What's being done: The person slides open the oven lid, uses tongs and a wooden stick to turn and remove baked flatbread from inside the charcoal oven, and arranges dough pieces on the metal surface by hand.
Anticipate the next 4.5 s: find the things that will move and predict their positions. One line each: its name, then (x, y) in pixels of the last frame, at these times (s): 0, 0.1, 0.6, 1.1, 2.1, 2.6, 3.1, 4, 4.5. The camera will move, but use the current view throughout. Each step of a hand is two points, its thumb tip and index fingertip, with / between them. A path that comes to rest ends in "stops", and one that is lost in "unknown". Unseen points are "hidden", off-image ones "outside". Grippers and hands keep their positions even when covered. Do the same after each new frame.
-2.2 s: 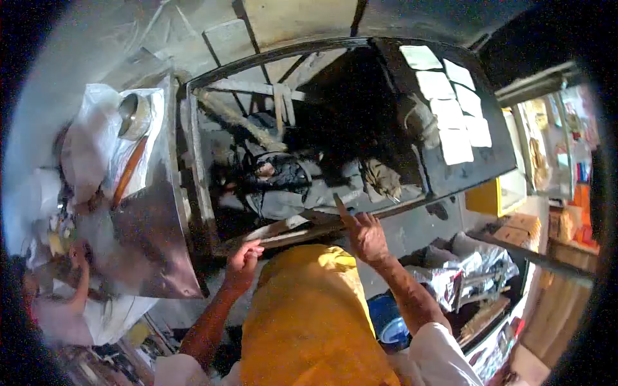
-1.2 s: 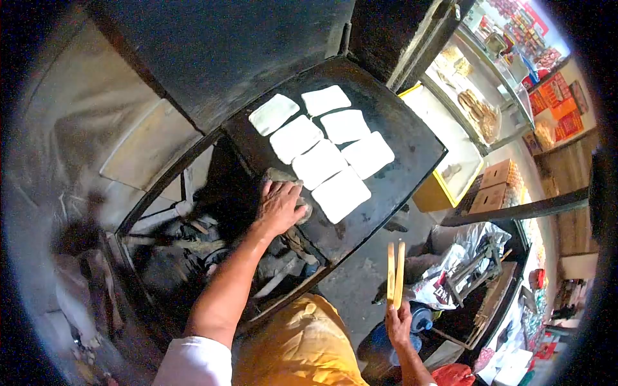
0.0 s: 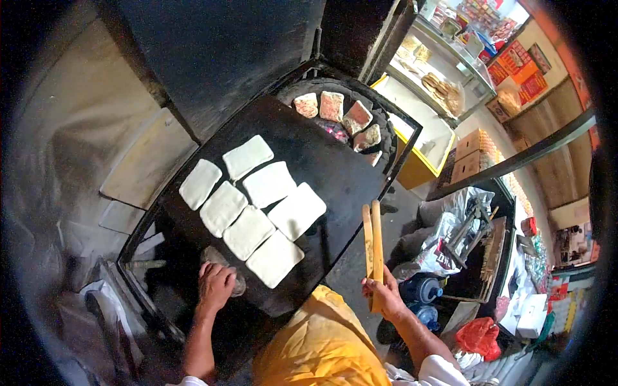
black metal griddle lid: (270, 203) (262, 211) (237, 243) (230, 243) stops
gray-brown rag: (222, 270) (214, 280) (186, 315) (186, 320) hidden hidden hidden hidden hidden
wooden tongs: (373, 253) (368, 257) (371, 256) (452, 218) (333, 92) (328, 101) (341, 111) (304, 99) (320, 115)
baked flatbread: (306, 105) (306, 105) (306, 105) (306, 105) (306, 105) (306, 105) (306, 105) (289, 123) (294, 125)
baked flatbread: (331, 106) (331, 106) (331, 106) (331, 106) (306, 105) (309, 115) (312, 112) (305, 105) (305, 105)
left hand: (233, 275)/(232, 271) (225, 284)/(224, 280) (191, 312)/(188, 313) (265, 364)/(269, 365) (330, 339)/(327, 336) (342, 328)/(340, 325) (333, 323)/(333, 318) (346, 322)/(342, 319) (337, 320)/(334, 315)
right hand: (370, 279)/(370, 267) (367, 283)/(367, 271) (376, 282)/(373, 279) (456, 231)/(449, 239) (352, 92)/(348, 79) (345, 98)/(339, 93) (344, 114)/(339, 116) (309, 96)/(305, 92) (334, 126)/(325, 118)

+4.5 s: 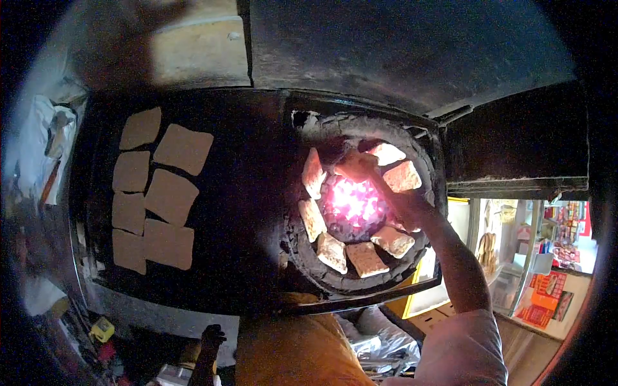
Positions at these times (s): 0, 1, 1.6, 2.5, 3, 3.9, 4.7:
wooden tongs: (384, 188) (392, 189) (429, 213) (415, 228) (438, 239) (427, 254) (428, 255)
baked flatbread: (354, 165) (347, 145) stops
baked flatbread: (403, 177) (403, 177) (404, 180) (399, 189) (407, 173) stops
baked flatbread: (400, 214) (400, 214) (400, 214) (400, 214) (399, 212) (402, 209) (412, 203)
left hand: (212, 331)/(215, 325) (207, 332)/(210, 327) (207, 325)/(211, 320) (212, 317)/(218, 311) (212, 316)/(215, 311) (214, 311)/(213, 304) (222, 321)/(218, 309)
right hand: (383, 214)/(386, 195) (389, 208)/(404, 200) (429, 228)/(439, 215) (424, 224)/(413, 220) (437, 258)/(443, 237) (436, 248)/(425, 245) (442, 266)/(443, 252)

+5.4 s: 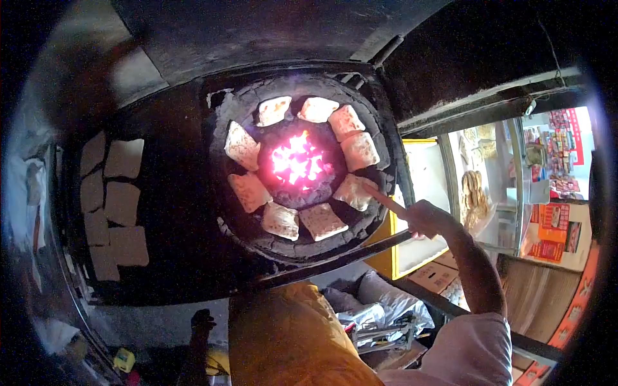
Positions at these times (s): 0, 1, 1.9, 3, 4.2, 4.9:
wooden tongs: (391, 205) (364, 249) (380, 251) (303, 275) (291, 259) (259, 217)
baked flatbread: (323, 221) (339, 212) (333, 217) stops
baked flatbread: (281, 221) (281, 221) (281, 221) (293, 226) (298, 226) (298, 226)
baked flatbread: (249, 191) (249, 191) (249, 191) (249, 191) (266, 207) (254, 197)
left hand: (208, 319)/(205, 310) (208, 315)/(206, 307) (205, 317)/(203, 310) (199, 311)/(199, 306) (195, 312)/(197, 308) (195, 315)/(195, 308)
right hand: (401, 221)/(410, 229) (369, 269)/(367, 266) (387, 275)/(386, 264) (310, 288)/(301, 296) (287, 275)/(285, 267) (266, 253)/(284, 235)

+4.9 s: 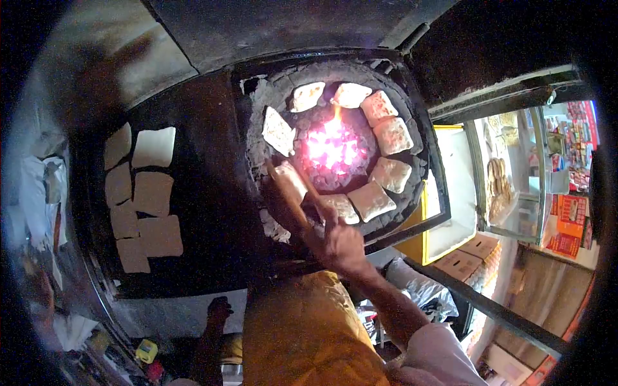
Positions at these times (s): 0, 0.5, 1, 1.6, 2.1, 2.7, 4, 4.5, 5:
wooden tongs: (301, 201) (309, 166) (279, 184) (268, 179) (246, 305) (194, 359) (282, 165) (167, 357) (132, 348)
baked flatbread: (278, 131) (287, 122) (278, 139) (281, 140) stops
left hand: (227, 304)/(226, 297) (216, 305)/(217, 300) (213, 302)/(214, 297) (210, 305)/(214, 302) (228, 335)/(234, 330) (207, 364)/(211, 350) (217, 345)/(219, 338) (189, 356)/(191, 348) (154, 355)/(153, 346)
right hand: (309, 237)/(326, 219) (319, 189)/(324, 186) (289, 174)/(276, 175) (282, 164)/(263, 168) (257, 317)/(253, 303) (221, 366)/(214, 348) (303, 208)/(300, 190) (189, 372)/(188, 353) (189, 367)/(189, 355)

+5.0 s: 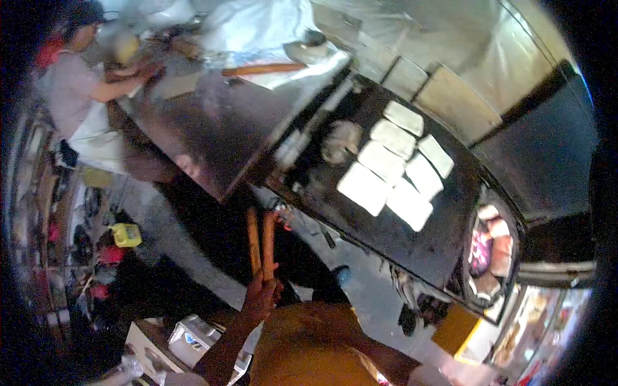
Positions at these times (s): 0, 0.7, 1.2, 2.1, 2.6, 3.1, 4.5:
wooden tongs: (261, 249) (261, 115) (251, 114) stops
raw dough rectangle: (409, 205) (409, 205) (408, 213) (407, 214) (423, 244) (412, 223) (407, 233)
raw dough rectangle: (424, 177) (424, 177) (425, 179) (428, 195) (411, 210) (426, 196) (426, 196)
left hand: (275, 280)/(277, 269) (288, 125)/(287, 120) (423, 158)/(421, 153) (427, 174)/(428, 168) (401, 228)/(410, 207) (381, 149)/(381, 141) (391, 158)/(395, 141)
right hand: (304, 322)/(303, 309) (397, 236)/(406, 221) (406, 223)/(417, 215) (444, 229)/(429, 225) (460, 248)/(439, 232) (409, 225)/(425, 208) (375, 212)/(389, 186)

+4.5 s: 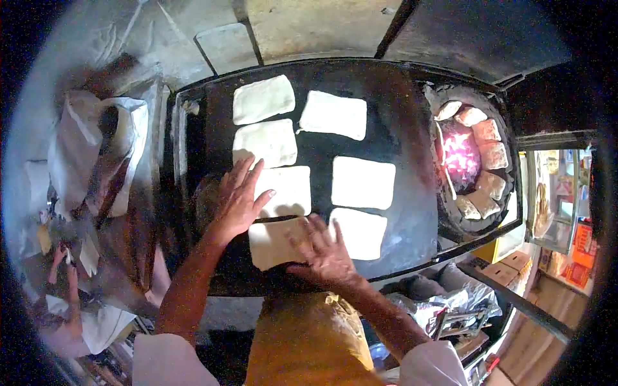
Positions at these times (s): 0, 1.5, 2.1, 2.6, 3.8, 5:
long metal tongs with red handles: hidden hidden hidden (264, 262) (264, 262) (307, 353)
left hand: (270, 192)/(260, 163) (135, 260)/(121, 255) (153, 306)/(143, 302) (255, 356)/(252, 347) (190, 317)/(186, 302) (200, 321)/(201, 311)
right hand: (298, 261)/(291, 231) (325, 243)/(340, 211) (311, 317)/(306, 295) (375, 344)/(381, 333) (264, 290)/(265, 280) (293, 352)/(291, 350)

